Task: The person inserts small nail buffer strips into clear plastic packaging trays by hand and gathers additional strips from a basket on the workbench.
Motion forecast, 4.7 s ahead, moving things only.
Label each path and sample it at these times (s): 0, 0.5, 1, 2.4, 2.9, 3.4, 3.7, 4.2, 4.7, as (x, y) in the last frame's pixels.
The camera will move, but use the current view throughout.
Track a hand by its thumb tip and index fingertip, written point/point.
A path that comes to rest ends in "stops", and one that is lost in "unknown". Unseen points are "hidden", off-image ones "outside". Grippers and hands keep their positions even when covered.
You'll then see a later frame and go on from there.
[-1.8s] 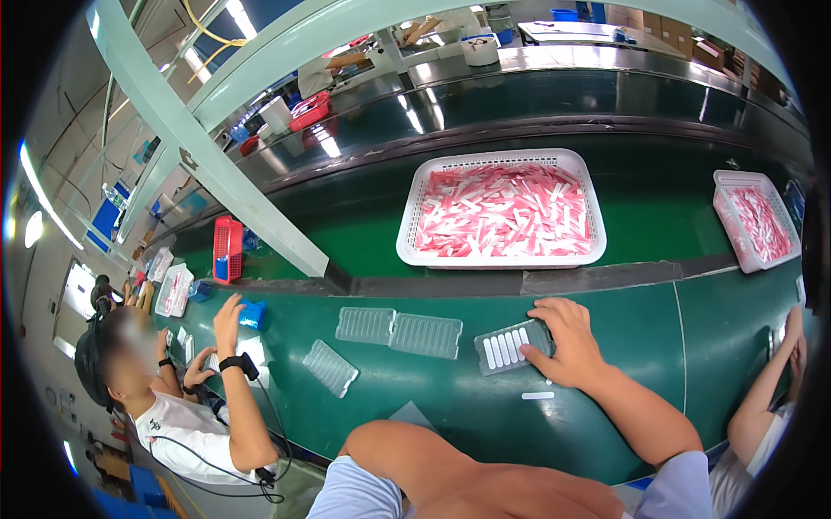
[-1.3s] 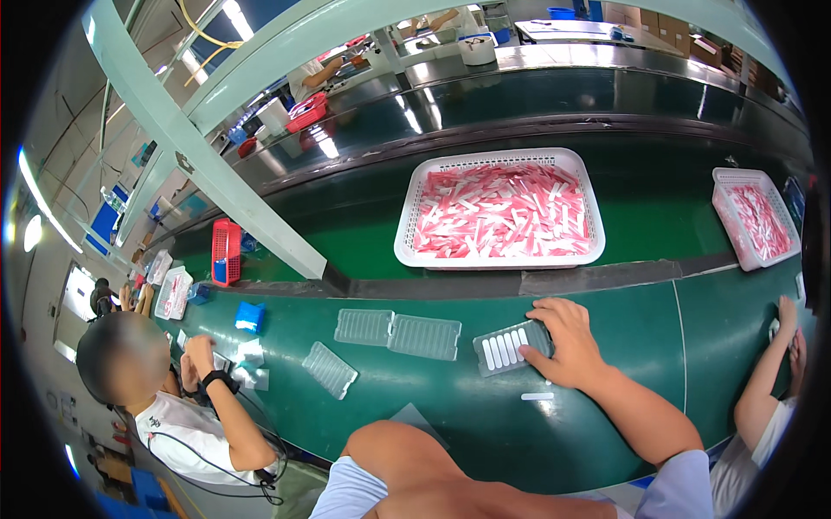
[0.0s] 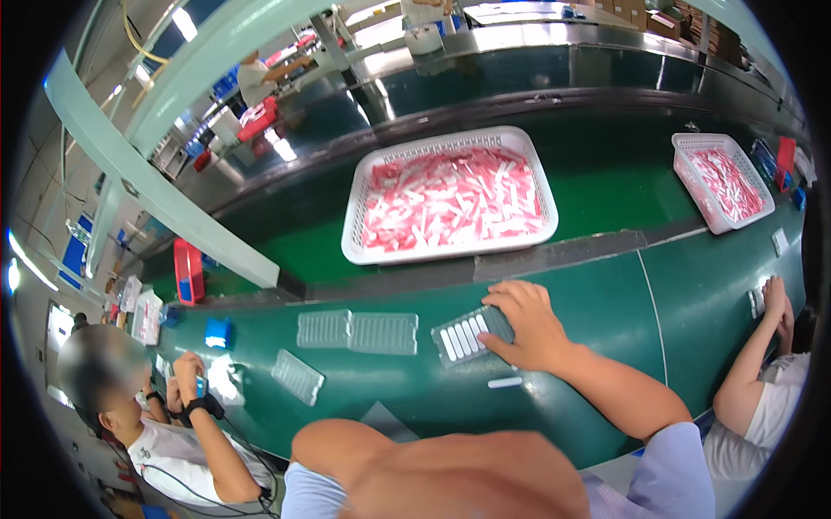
pink and white nail buffer strip: hidden hidden hidden (534, 346) (535, 341) (545, 342) (539, 353) (548, 339) (550, 323)
pink and white nail buffer strip: (505, 383) (505, 383) (505, 383) (505, 383) (505, 383) (505, 383) (505, 383) (502, 382) (479, 334)
right hand: (486, 338)/(491, 302) (486, 334)/(491, 298) (487, 332)/(492, 298) (539, 369)/(541, 341) (543, 358)/(550, 342) (565, 347)/(570, 338) (558, 358)/(559, 348) (560, 345)/(562, 346) (563, 321)/(563, 317)

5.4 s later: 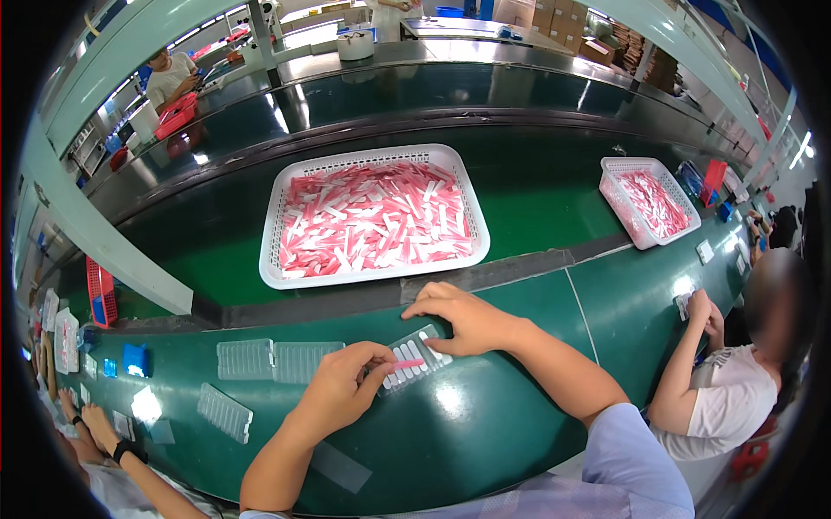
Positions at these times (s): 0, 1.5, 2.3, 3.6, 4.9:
clear plastic tray with white strips: (413, 358) (404, 361) (408, 360) (408, 393) (408, 393)
empty clear plastic tray: (225, 413) (225, 413) (225, 413) (298, 397) (333, 356)
pink and white nail buffer strip: (430, 343) (426, 347) (427, 348) (427, 386) hidden
pink and white nail buffer strip: (408, 365) (293, 372) hidden hidden hidden
left hand: (392, 368)/(392, 361) (305, 377)/(285, 366) outside/(139, 500) (302, 419)/(292, 393) (393, 257)/(402, 228)
right hand: (433, 342)/(412, 321) (427, 357)/(400, 316) (440, 379)/(422, 351) (425, 393)/(419, 348) (465, 337)/(468, 332)

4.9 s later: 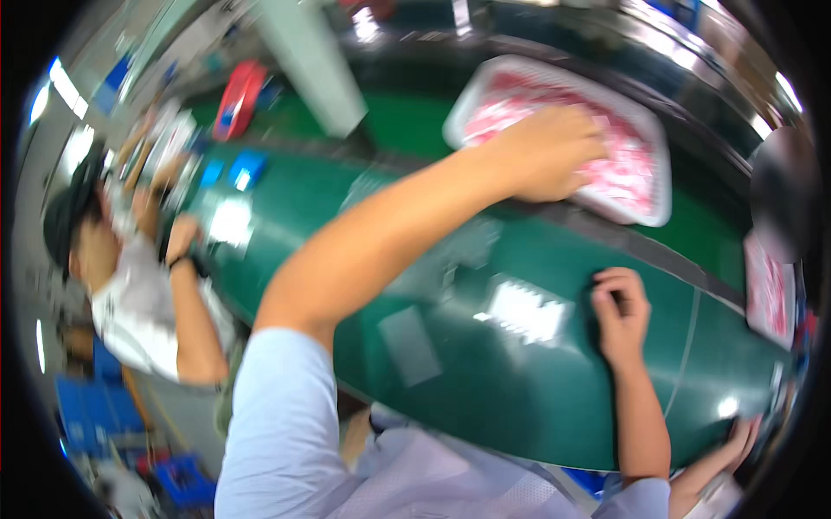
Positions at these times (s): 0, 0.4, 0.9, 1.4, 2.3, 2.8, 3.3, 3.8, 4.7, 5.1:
left hand: (579, 177)/(598, 155) (365, 225)/(388, 176) (250, 190)/(257, 175) (188, 430)/(172, 399) (272, 358)/(264, 336) (338, 340)/(335, 319) (373, 294)/(367, 277) (377, 285)/(370, 281) (375, 288)/(372, 284) (376, 300)/(371, 292)
right hand: (594, 292)/(598, 289) (616, 284)/(617, 288) (615, 269)/(617, 274) (613, 256)/(614, 262) (595, 282)/(601, 282) (581, 299)/(588, 298) (590, 289)/(595, 288) (608, 251)/(607, 255) (623, 259)/(622, 267) (604, 280)/(606, 289)

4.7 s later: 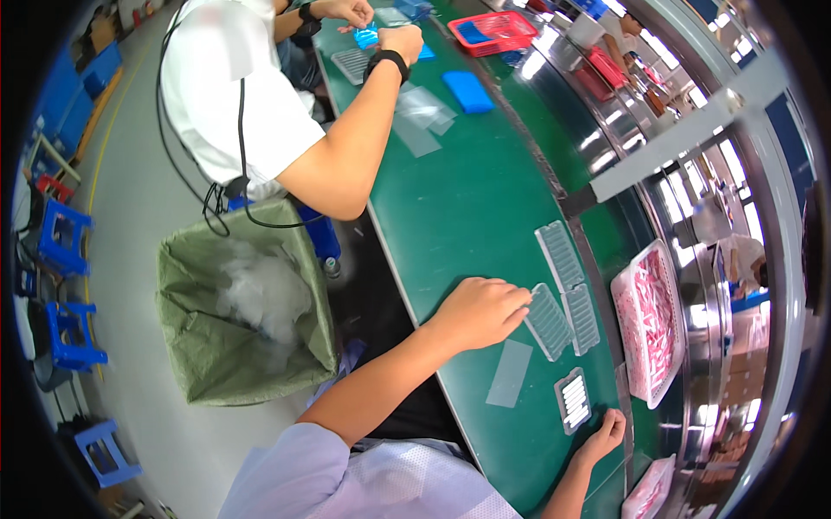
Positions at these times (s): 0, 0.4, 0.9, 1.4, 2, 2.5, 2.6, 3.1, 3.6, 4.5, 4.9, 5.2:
left hand: (526, 311)/(523, 305) (518, 319)/(520, 311) (489, 308)/(498, 301) (461, 301)/(459, 280) (480, 269)/(472, 269) (471, 281)/(457, 271) (479, 318)/(465, 290) (465, 338)/(470, 251) (625, 387)/(705, 341) (630, 367)/(648, 375) (628, 362)/(638, 371) (635, 355)/(641, 360)
right hand: (613, 412)/(608, 416) (601, 415)/(598, 421) (592, 410)/(592, 415) (595, 413)/(594, 418) (596, 412)/(579, 435) (597, 409)/(575, 431) (598, 408)/(576, 431) (600, 412)/(581, 433) (634, 422)/(620, 427) (635, 406)/(614, 418) stops

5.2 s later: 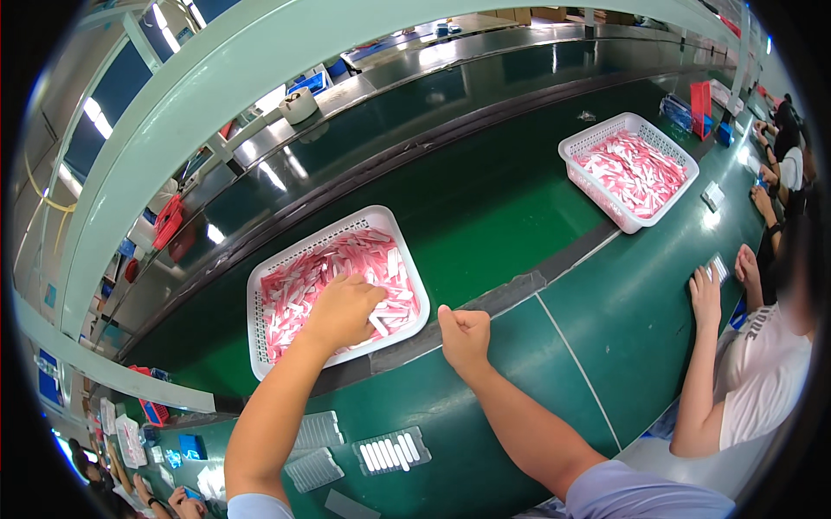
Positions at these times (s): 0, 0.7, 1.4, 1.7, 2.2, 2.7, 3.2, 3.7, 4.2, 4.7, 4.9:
handful of pink and white buffer strips: hidden hidden hidden hidden (350, 308) (359, 299) (311, 279) (331, 450) outside outside outside
left hand: (372, 318)/(382, 300) (384, 330)/(397, 295) (391, 324)/(396, 306) (385, 313)/(394, 299) (342, 317)/(362, 291) (386, 328)/(368, 278) (336, 266)/(330, 298) (356, 439)/(360, 465) (436, 517)/outside outside outside
right hand: (443, 307)/(453, 338) (442, 309)/(456, 340) (443, 307)/(457, 338) (443, 305)/(456, 339) (440, 307)/(452, 338) (438, 307)/(451, 338) (437, 306)/(451, 337) (431, 328)/(456, 353) outside/(394, 513) outside outside

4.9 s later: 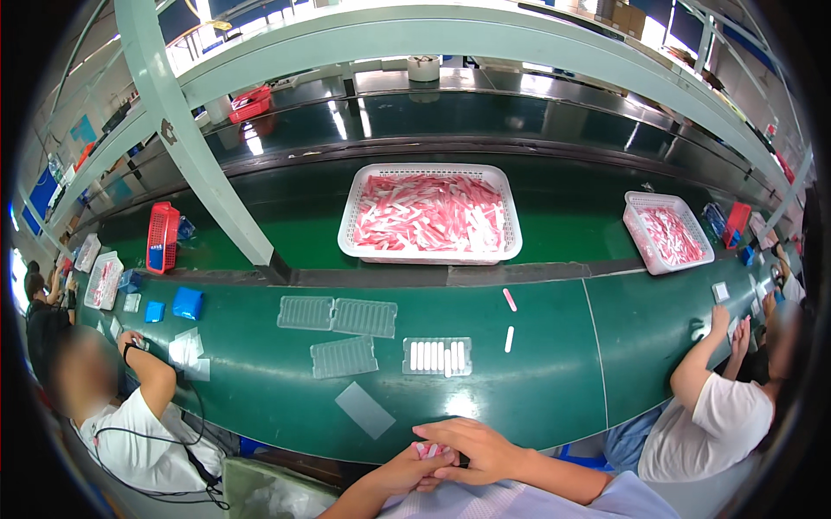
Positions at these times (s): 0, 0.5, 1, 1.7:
clear plastic tray with white strips: (436, 357) (435, 356) (437, 357) (367, 406)
handful of pink and white buffer strips: (428, 450) (411, 451) (369, 456) (350, 450)
left hand: (456, 453)/(453, 464) (435, 455)/(432, 467) (391, 457)/(393, 466) (372, 441)/(375, 453)
right hand: (437, 468)/(423, 430) (446, 390)/(441, 361) (456, 391)/(447, 355) (394, 427)/(375, 388)

